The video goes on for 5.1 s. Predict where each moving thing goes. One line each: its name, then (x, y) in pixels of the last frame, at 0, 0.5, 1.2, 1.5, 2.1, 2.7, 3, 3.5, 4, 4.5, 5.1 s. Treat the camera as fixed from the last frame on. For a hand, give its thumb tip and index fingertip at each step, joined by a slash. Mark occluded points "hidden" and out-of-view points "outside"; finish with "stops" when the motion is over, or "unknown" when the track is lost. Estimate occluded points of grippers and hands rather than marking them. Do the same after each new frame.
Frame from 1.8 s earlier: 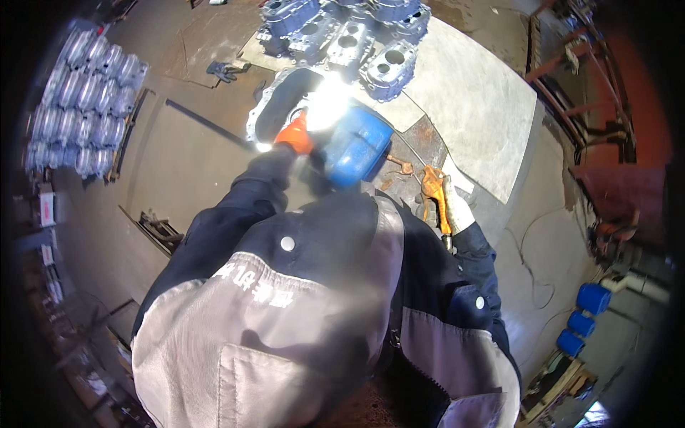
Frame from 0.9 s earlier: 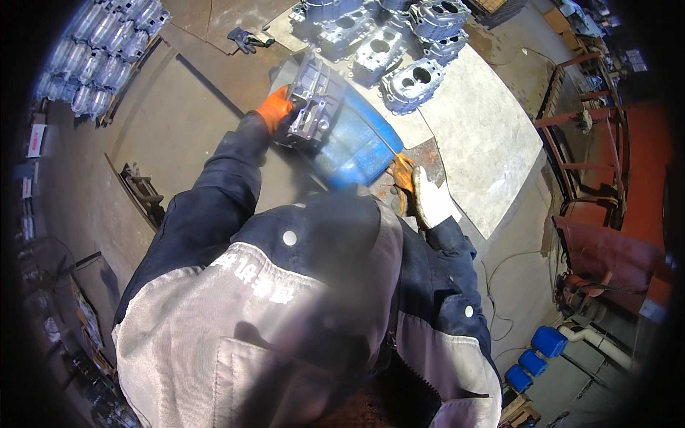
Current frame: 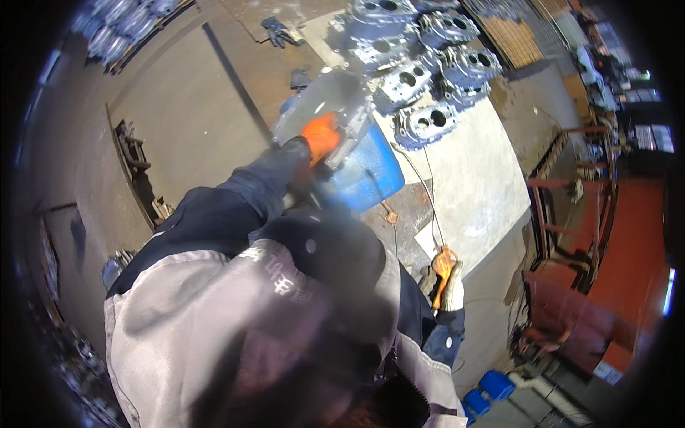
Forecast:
silver cast metal housing: (324, 116) (239, 205) (128, 292) (112, 280) (74, 287) (109, 304) (115, 306) (96, 303) hidden hidden hidden
orange air blow gun with long nozzle: (444, 264) (432, 224) (212, 191) (184, 173) (134, 131) (132, 151) (135, 159) (128, 205) (258, 234) (317, 274) (275, 278)
left hand: (337, 134)/(339, 120) (238, 203)/(232, 191) (135, 288)/(133, 286) (124, 288)/(122, 287) (85, 294)/(85, 293) (110, 288)/(114, 292) (118, 287)/(121, 291) (98, 250)/(93, 253) (177, 149)/(175, 138) (335, 121)/(344, 103) (411, 121)/(412, 118)
right hand: (459, 263)/(439, 255) (440, 216)/(418, 217) (204, 176)/(211, 196) (165, 152)/(176, 166) (124, 124)/(138, 133) (121, 144)/(138, 151) (125, 151)/(141, 160) (123, 194)/(130, 202) (256, 247)/(257, 227) (315, 285)/(314, 264) (274, 281)/(276, 272)

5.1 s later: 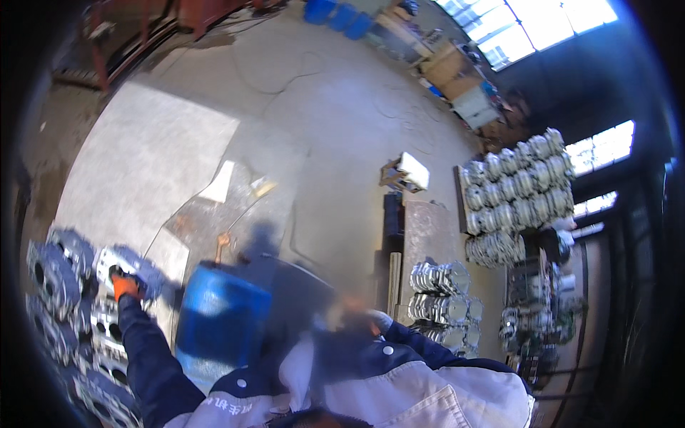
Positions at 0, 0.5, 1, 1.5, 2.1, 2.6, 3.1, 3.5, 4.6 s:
silver cast metal housing: (130, 275) (131, 275) (163, 301) (225, 331) (228, 344) (232, 342) (228, 338) stops
orange air blow gun with long nozzle: (355, 310) (360, 322) (343, 283) (248, 267) (279, 290) (323, 202) (304, 209) (294, 218) (304, 223)
left hand: (130, 280)/(127, 281) (125, 266)/(120, 261) (154, 314)/(149, 307) (236, 348)/(231, 342) (234, 332)/(221, 333) (242, 327)/(216, 336) (233, 340)/(213, 347) (234, 341)/(215, 348) (216, 325)/(204, 333)
right hand: (360, 311)/(350, 311) (367, 323)/(357, 324) (359, 273)/(334, 280) (256, 249)/(237, 263) (294, 283)/(286, 277) (333, 193)/(324, 209) (303, 194)/(296, 213) (295, 206)/(289, 222) (304, 211)/(297, 227)

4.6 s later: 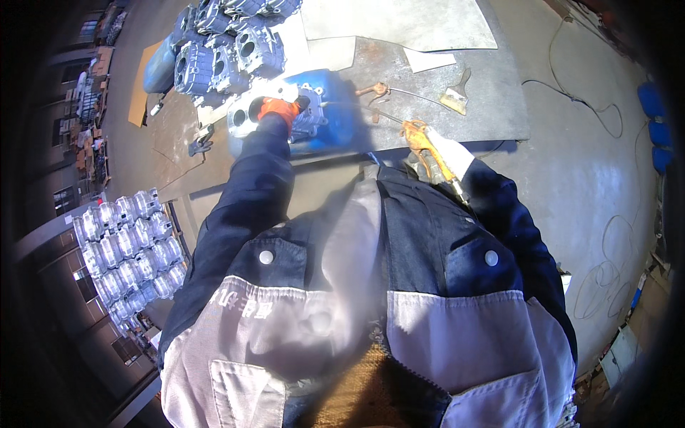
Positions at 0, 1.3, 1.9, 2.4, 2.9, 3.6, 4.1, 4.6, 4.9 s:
orange air blow gun with long nozzle: (416, 137) (403, 113) (410, 112) (403, 111) (407, 114) (411, 127) (412, 127) (404, 128) (414, 138)
left hand: (288, 108)/(278, 102) (262, 157)/(263, 131) stops
right hand: (428, 130)/(410, 133) (415, 103)/(400, 109) (418, 107)/(404, 109) (414, 107)/(401, 110) (418, 105)/(402, 107) (422, 119)/(406, 123) (420, 118)/(404, 123) (419, 120)/(402, 127) (425, 128)/(407, 134)

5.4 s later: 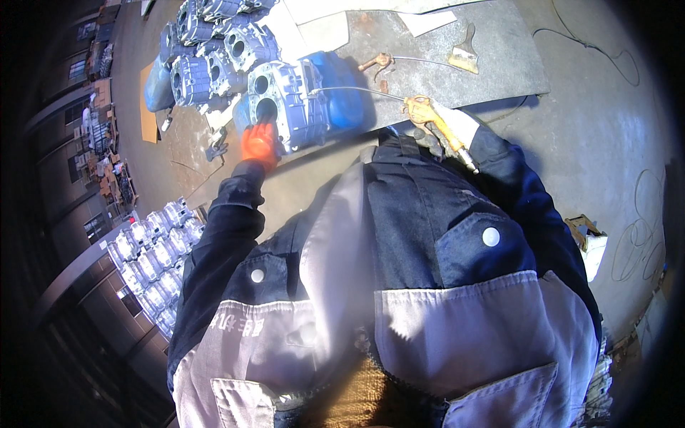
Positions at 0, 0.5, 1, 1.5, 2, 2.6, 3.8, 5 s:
silver cast metal housing: (286, 106) (286, 106) (286, 106) (280, 105) (280, 108) (264, 101) (262, 109) (262, 113)
orange air blow gun with long nozzle: (422, 111) (425, 112) (418, 103) (428, 97) (425, 65) (393, 42) (429, 90) (407, 80)
left hand: (273, 153)/(269, 123) (274, 155)/(268, 125) (274, 155)/(268, 127) (296, 108)/(282, 101) (295, 125)/(288, 116) (270, 102)/(267, 91) (289, 120)/(292, 115) (284, 125)/(288, 118)
right hand: (431, 98)/(414, 110) (434, 97)/(423, 114) (419, 95)/(407, 106) (436, 90)/(423, 98) (440, 58)/(412, 66) (404, 39)/(383, 34) (436, 73)/(419, 82) (414, 69)/(402, 78)

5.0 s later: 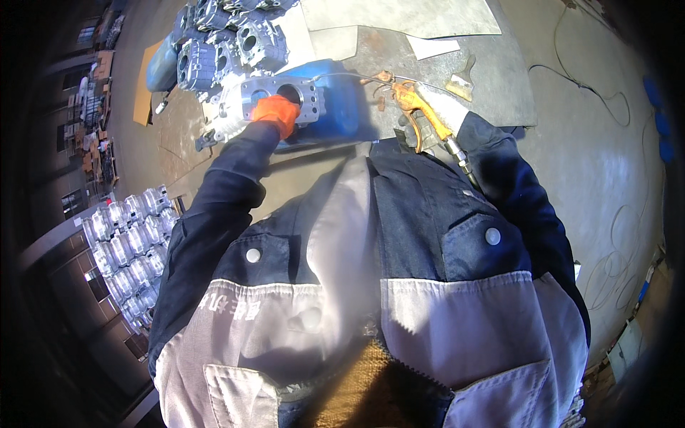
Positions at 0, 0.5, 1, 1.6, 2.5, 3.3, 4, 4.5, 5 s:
silver cast metal housing: (265, 107) (266, 106) (265, 106) (266, 105) (267, 105) (261, 108) (248, 135) (251, 134) (287, 119)
orange air blow gun with long nozzle: (408, 97) (418, 115) (413, 111) (418, 111) (416, 118) (443, 120) (381, 89) (355, 82) (386, 72)
left hand: (285, 122)/(289, 116) (286, 123)/(288, 114) (287, 123)/(288, 114) (287, 122)/(289, 114) (287, 122)/(290, 113) (270, 127)/(271, 117) (261, 154)/(256, 138) (259, 153)/(259, 135) (255, 118)/(267, 116)
right hand: (416, 87)/(403, 95) (431, 104)/(415, 115) (424, 103)/(409, 109) (430, 100)/(411, 109) (432, 109)/(412, 120) (453, 112)/(432, 118) (382, 73)/(377, 86) (349, 61)/(356, 80) (385, 64)/(381, 76)

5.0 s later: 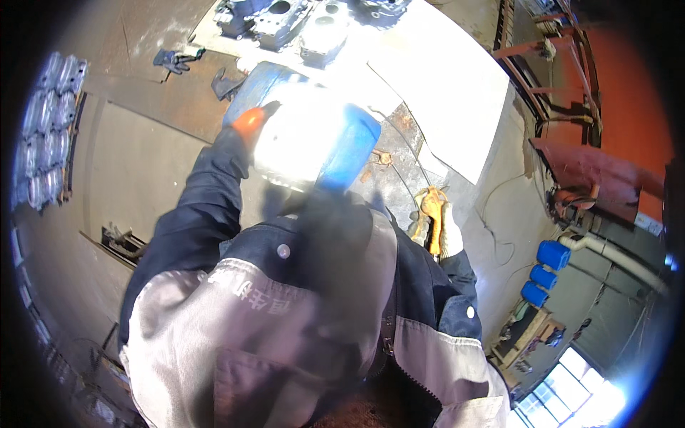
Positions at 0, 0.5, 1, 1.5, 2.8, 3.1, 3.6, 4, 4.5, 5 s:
silver cast metal housing: (298, 137) (295, 133) (286, 121) (291, 122) (290, 124) (245, 113) (241, 114) (260, 121) (262, 121) (305, 137)
orange air blow gun with long nozzle: (433, 204) (404, 201) (408, 238) (409, 239) (397, 182) (416, 190) (426, 173) (391, 173) (403, 175) (432, 146)
left hand: (271, 109)/(276, 111) (274, 136)/(268, 113) (262, 138)/(255, 115) (271, 136)/(266, 114) (276, 152)/(262, 121) (219, 134)/(199, 115) (267, 122)/(251, 100) (262, 127)/(247, 109) (262, 127)/(245, 110) (307, 178)/(317, 154)
right hand: (442, 205)/(423, 198) (413, 197)/(399, 208) (424, 229)/(404, 229) (427, 234)/(407, 232) (404, 190)/(390, 193) (433, 187)/(410, 178) (442, 169)/(416, 172) (402, 174)/(385, 164) (416, 176)/(402, 177) (439, 144)/(429, 143)

